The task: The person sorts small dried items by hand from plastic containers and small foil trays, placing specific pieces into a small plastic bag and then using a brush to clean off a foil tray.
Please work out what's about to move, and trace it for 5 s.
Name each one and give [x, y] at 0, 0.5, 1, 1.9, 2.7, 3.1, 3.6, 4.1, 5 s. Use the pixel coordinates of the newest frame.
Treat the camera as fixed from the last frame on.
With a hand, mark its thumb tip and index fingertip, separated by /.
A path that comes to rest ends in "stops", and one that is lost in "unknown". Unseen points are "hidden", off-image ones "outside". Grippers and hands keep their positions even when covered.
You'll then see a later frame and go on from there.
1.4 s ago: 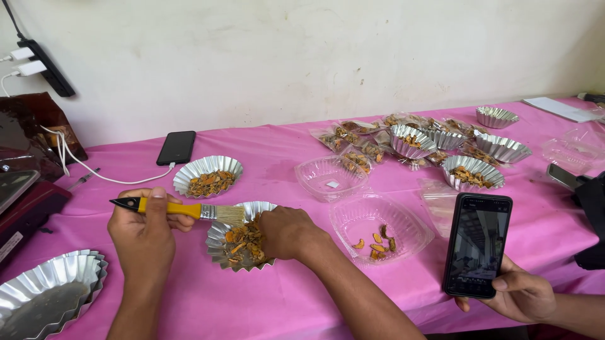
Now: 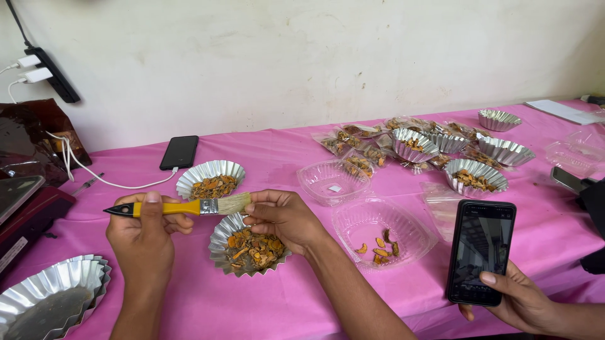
yellow-handled paintbrush: [181, 207] [180, 212] [178, 211] [174, 199] [187, 207] [193, 213] [189, 207] [197, 209] [192, 210]
small dried orange-brown slice: [249, 208] [249, 207] [249, 206] [245, 203] hidden hidden hidden hidden [360, 224]
left hand: [152, 192]/[172, 202] [152, 194]/[163, 202] [155, 193]/[170, 199] [145, 195]/[151, 194] [167, 196]/[173, 199] [168, 194]/[172, 200] [167, 192]/[175, 198] [175, 192]/[184, 200] [171, 192]/[177, 200]
right hand: [249, 210]/[245, 201] [248, 207]/[247, 202] [246, 207]/[244, 205] [246, 207]/[242, 203] [248, 208]/[248, 205] [252, 201]/[256, 202] [254, 199]/[255, 201] [347, 218]/[356, 221] [280, 235]/[277, 234]

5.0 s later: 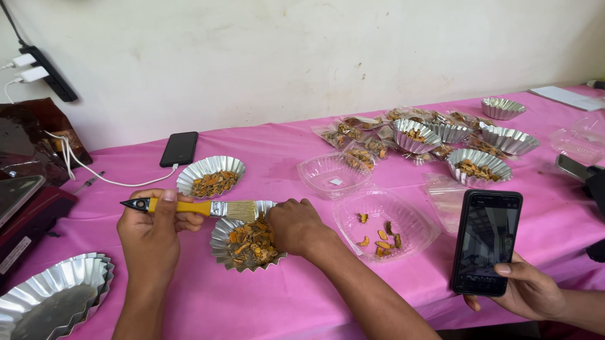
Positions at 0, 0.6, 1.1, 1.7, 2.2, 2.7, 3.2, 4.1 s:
yellow-handled paintbrush: [191, 208] [186, 202] [186, 202] [193, 214] [193, 214] [184, 205] [184, 205] [203, 214]
small dried orange slice: hidden [254, 209] [256, 197] [250, 195] [291, 207] [332, 218] [372, 230] [372, 230]
left hand: [168, 190]/[175, 198] [161, 194]/[166, 197] [160, 195]/[168, 198] [159, 192]/[172, 198] [164, 194]/[178, 201] [151, 192]/[159, 195] [151, 191]/[159, 196] [178, 195]/[183, 199]
right hand: [282, 230]/[279, 229] [255, 202]/[255, 203] [257, 200]/[254, 200] [258, 201]/[254, 200] [265, 207]/[266, 210] [344, 218]/[347, 213] [268, 223]/[270, 224] [262, 205]/[260, 209]

